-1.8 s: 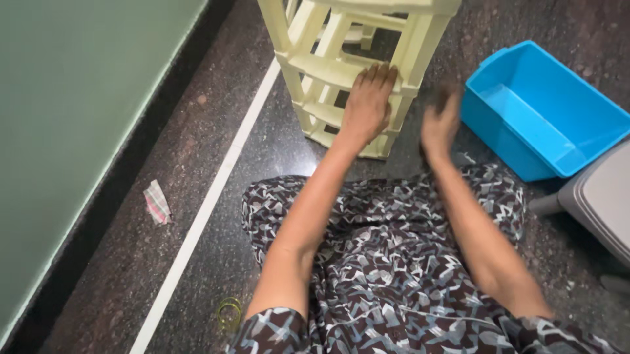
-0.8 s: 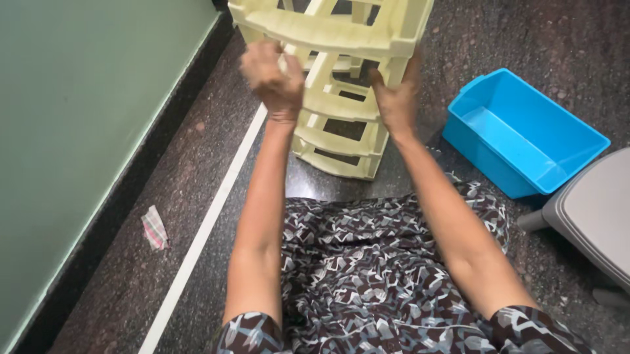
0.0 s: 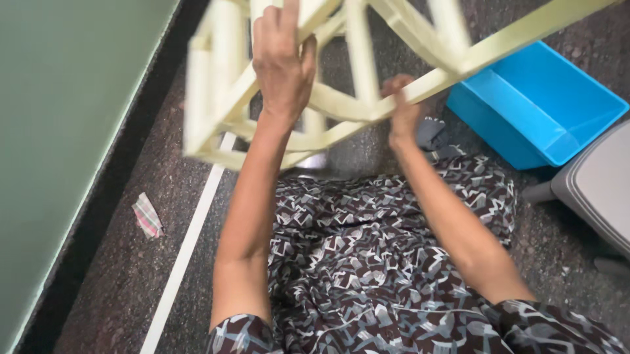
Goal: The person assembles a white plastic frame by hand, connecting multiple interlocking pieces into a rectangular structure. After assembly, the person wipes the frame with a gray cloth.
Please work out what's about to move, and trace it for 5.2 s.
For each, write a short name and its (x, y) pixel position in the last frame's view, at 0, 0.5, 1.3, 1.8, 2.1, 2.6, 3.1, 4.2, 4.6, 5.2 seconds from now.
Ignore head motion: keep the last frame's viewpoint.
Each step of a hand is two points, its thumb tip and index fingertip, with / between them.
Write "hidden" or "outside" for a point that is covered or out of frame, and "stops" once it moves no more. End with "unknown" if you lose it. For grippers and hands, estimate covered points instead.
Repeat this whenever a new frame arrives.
white plastic rack frame: (345, 64) (297, 89) (293, 121) (293, 121) (293, 121) (293, 121) (293, 121) (301, 77) (313, 82) (311, 92)
gray cloth: (430, 134) (430, 134) (369, 161) (366, 186) (350, 190) (389, 260) (349, 303) (463, 62) (344, 74) (340, 81)
left hand: (308, 40)/outside (340, 89)/(349, 67) (392, 178)/(375, 144) (369, 179)/(372, 162) (356, 181)/(352, 167) (378, 218)/(373, 190) (357, 217)/(364, 217) (160, 131)/(150, 133) (288, 89)/(267, 68) (308, 92)/(295, 94)
right hand: (394, 84)/(395, 82) (395, 149)/(405, 142) (398, 169)/(395, 161) (409, 166)/(409, 149) (373, 207)/(365, 199) (423, 191)/(401, 174) (365, 231)/(358, 202) (476, 56)/(482, 55) (361, 106)/(371, 73) (346, 129)/(338, 105)

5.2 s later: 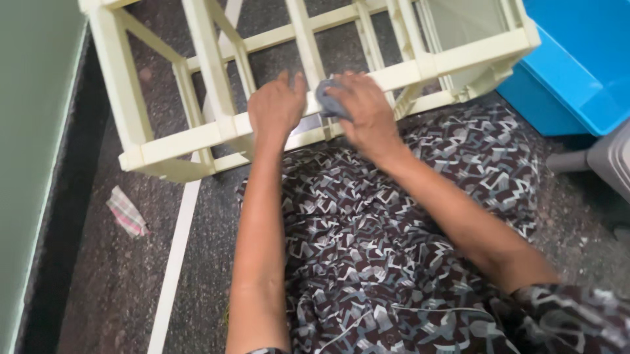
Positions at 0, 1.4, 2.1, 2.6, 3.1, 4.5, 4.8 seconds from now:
white plastic rack frame: (300, 74) (304, 64) (298, 37) (294, 34) (303, 44) (304, 67) (304, 67)
gray cloth: (333, 98) (422, 57) hidden hidden outside (322, 39) (306, 34)
left hand: (297, 75)/(283, 75) (296, 73)/(284, 74) (300, 73)/(296, 76) (301, 73)/(298, 90) (302, 64)/(298, 76) (313, 47)/(296, 23) (314, 45)/(303, 24)
right hand: (342, 117)/(332, 90) (429, 70)/(437, 35) unknown

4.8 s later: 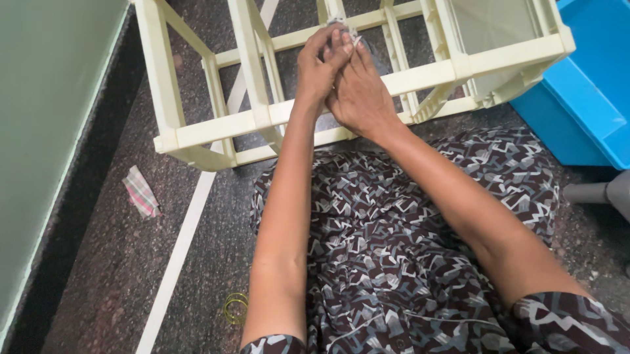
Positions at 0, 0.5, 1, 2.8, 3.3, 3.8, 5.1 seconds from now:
white plastic rack frame: (340, 69) (340, 69) (340, 69) (330, 48) (327, 26) (340, 52) (324, 42)
gray cloth: (345, 37) (343, 41) (344, 37) hidden outside outside hidden
left hand: (350, 49)/(340, 28) (322, 43)/(332, 32) (322, 43)/(332, 35) (351, 53)/(331, 50) (356, 55)/(340, 57) (355, 59)/(339, 57) (329, 96)/(309, 106)

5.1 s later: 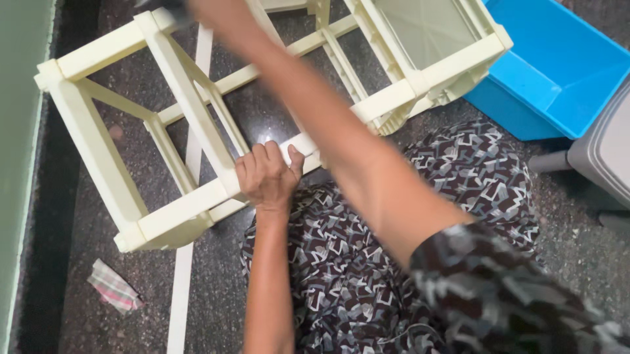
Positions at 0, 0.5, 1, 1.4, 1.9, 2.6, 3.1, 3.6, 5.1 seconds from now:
white plastic rack frame: (271, 103) (280, 102) (289, 102) (287, 106) (287, 113) (294, 127) (302, 129) (302, 129) (298, 110)
gray cloth: hidden hidden (463, 39) (385, 68) (393, 104) (399, 134) (346, 138) (359, 124) (484, 60)
left hand: (290, 144)/(273, 157) (283, 148)/(269, 160) (278, 145)/(267, 157) (280, 142)/(268, 153) (283, 142)/(270, 152) (285, 144)/(272, 154) (288, 144)/(275, 156) (288, 144)/(275, 156) (292, 124)/(270, 115)

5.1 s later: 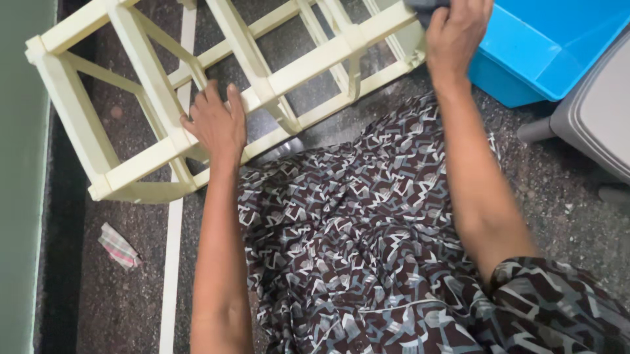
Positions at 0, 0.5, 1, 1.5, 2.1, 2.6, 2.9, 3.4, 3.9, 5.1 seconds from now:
white plastic rack frame: (241, 74) (242, 64) (237, 82) (237, 96) (237, 105) (267, 98) (277, 79) (259, 58) (267, 75) (271, 46)
gray cloth: (425, 8) (371, 61) (383, 51) (319, 87) (329, 77) (281, 137) (278, 123) (294, 103) hidden (241, 50)
left hand: (233, 87)/(215, 80) (267, 53)/(245, 39) (266, 53)/(243, 38) (263, 49)/(250, 53) (272, 46)/(271, 66) (231, 71)/(222, 79) (207, 85)/(183, 67) (217, 78)/(183, 52) (219, 60)/(226, 74) (225, 66)/(200, 44)
right hand: (436, 12)/outside (372, 71)/(371, 61) (382, 73)/(381, 74) (319, 98)/(318, 92) (330, 98)/(331, 98) (288, 141)/(283, 129) (279, 138)/(267, 123) (303, 119)/(292, 107) (272, 153)/(260, 148) (274, 78)/(255, 52)

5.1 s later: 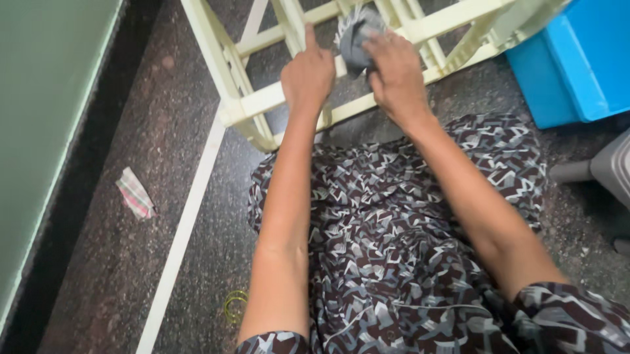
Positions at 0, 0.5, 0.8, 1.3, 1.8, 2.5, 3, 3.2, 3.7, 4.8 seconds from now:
white plastic rack frame: (374, 44) (380, 35) (380, 33) (375, 38) (362, 45) (370, 45) (371, 53) (371, 57) (373, 63) (372, 66)
gray cloth: (358, 39) outside (426, 13) (431, 28) (396, 77) (400, 105) (397, 23) (398, 37) (444, 31) (394, 36)
left hand: (324, 51)/(304, 22) (324, 54)/(289, 27) (327, 50)/(292, 42) (326, 62)/(307, 66) (310, 108)/(285, 95) (302, 125)/(280, 115) (301, 117)/(287, 110) (301, 119)/(290, 117) (302, 119)/(291, 116) (300, 113)/(295, 110)
right hand: (378, 75)/(373, 45) (444, 9)/outside (391, 25)/(415, 13) (397, 32)/(417, 30) (379, 87)/(397, 87) (402, 115)/(409, 103) (384, 25)/(404, 33) (391, 42)/(408, 54) (451, 35)/(465, 47) (402, 28)/(408, 41)

